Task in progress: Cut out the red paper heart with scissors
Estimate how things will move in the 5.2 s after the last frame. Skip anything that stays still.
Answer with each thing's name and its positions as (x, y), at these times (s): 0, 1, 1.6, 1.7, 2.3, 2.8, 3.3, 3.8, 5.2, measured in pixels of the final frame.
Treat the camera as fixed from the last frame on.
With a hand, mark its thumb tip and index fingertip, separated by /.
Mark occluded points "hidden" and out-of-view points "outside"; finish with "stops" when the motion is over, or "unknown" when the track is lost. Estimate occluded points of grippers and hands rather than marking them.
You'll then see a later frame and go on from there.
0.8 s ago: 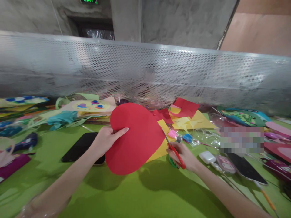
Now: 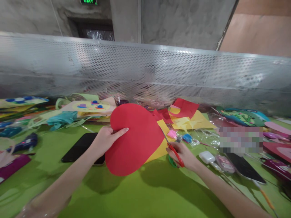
red paper heart: (134, 139) (135, 140) (135, 140) (135, 140) (136, 142) (136, 142) (136, 142) (138, 146) (139, 150)
left hand: (129, 130)/(117, 140) (129, 131)/(117, 142) (129, 131)/(117, 141) (129, 131)/(116, 141) (130, 132)/(115, 141) (131, 131)/(115, 141) (131, 131)/(116, 141) (134, 136)/(119, 145) (135, 139)/(120, 147)

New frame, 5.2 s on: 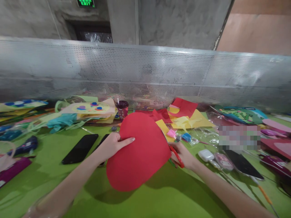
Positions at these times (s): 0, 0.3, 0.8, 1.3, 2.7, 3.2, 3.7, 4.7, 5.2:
red paper heart: (138, 150) (138, 150) (137, 152) (137, 151) (127, 143) (107, 129) (137, 146) (132, 124) (122, 117)
red-handled scissors: (172, 150) (173, 149) (173, 148) (173, 150) (184, 131) (187, 137) (191, 140) stops
large yellow paper sheet: (163, 128) (163, 128) (163, 128) (163, 128) (163, 128) (163, 128) (163, 128) (152, 142) (148, 148)
green craft packet: (172, 162) (172, 162) (172, 162) (172, 162) (172, 162) (172, 162) (170, 147) hidden hidden
left hand: (135, 139)/(119, 147) (135, 139)/(118, 147) (135, 139)/(122, 149) (134, 138)/(120, 148) (122, 133)/(122, 131) (114, 123)/(115, 127) (130, 135)/(133, 135) (125, 122)/(130, 122) (118, 118)/(124, 117)
right hand: (163, 154)/(167, 155) (164, 153)/(168, 155) (169, 153)/(171, 154) (168, 154)/(168, 154) (175, 131)/(177, 136) (190, 137)/(190, 134) (177, 143)/(170, 139) unknown

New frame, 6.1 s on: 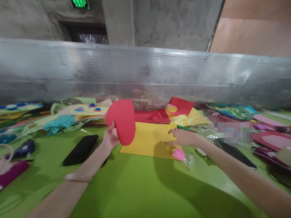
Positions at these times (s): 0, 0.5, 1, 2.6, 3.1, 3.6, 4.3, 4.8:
red paper heart: (122, 121) (123, 122) (120, 120) (128, 124) (111, 139) (115, 131) (117, 130) (119, 130)
large yellow paper sheet: (150, 140) (150, 140) (159, 149) (271, 205) (192, 141) (205, 146) (209, 154) (235, 171)
clear bag with pink pieces: (180, 155) (179, 114) (183, 122) stops
clear bag of multicolored decorations: hidden hidden hidden hidden (133, 133) (131, 137) (134, 142) (134, 142)
left hand: (116, 121)/(123, 118) (117, 121)/(125, 118) (114, 119)/(122, 118) (120, 123)/(124, 122) (122, 123)/(127, 121) (117, 125)/(126, 123) (116, 127)/(124, 126) (116, 128)/(118, 130)
right hand: (167, 142)/(168, 134) (170, 121)/(170, 118) (153, 130)/(153, 128) (243, 144)/(217, 137) (179, 109)/(168, 116) (197, 113)/(180, 117) (199, 119)/(181, 122) (215, 115)/(189, 121)

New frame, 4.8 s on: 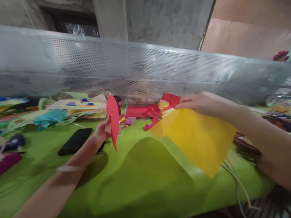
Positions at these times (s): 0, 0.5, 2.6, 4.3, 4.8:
red paper heart: (113, 120) (113, 121) (118, 124) hidden hidden
left hand: (111, 118)/(113, 120) (112, 116)/(120, 115) (115, 118)/(122, 118) unknown
right hand: (194, 104)/(175, 110) (195, 115)/(179, 120) (242, 124)/(224, 131) (239, 132)/(223, 137) unknown

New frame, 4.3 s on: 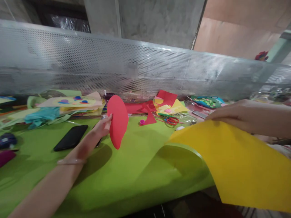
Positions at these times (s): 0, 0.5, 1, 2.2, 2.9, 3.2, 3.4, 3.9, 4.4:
red paper heart: hidden hidden hidden (126, 130) (125, 123) (122, 119) (123, 118) (128, 121) (129, 122)
red-handled scissors: (169, 121) (169, 121) (169, 121) (169, 121) (169, 119) (164, 114) (160, 110) (152, 118) (152, 118)
large yellow paper sheet: (234, 157) hidden hidden hidden (140, 133) stops

